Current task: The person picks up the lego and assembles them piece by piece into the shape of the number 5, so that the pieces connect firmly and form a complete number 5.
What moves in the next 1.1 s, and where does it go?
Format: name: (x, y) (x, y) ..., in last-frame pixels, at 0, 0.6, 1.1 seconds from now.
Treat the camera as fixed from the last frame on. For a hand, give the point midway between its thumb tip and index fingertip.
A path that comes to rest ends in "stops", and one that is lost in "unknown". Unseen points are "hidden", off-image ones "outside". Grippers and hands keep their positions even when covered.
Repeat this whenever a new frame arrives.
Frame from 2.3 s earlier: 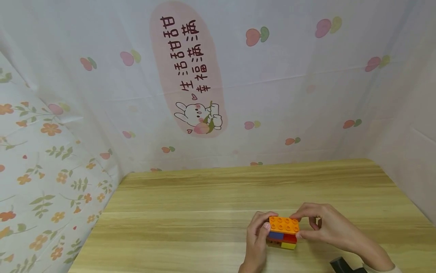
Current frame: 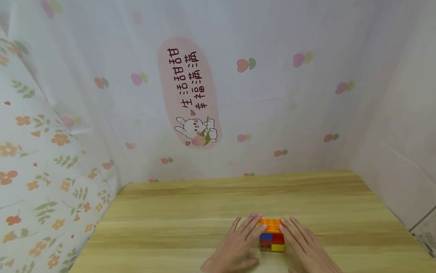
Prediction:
left hand: (264, 244) (265, 229) (266, 228)
right hand: (284, 250) (283, 233) (279, 229)

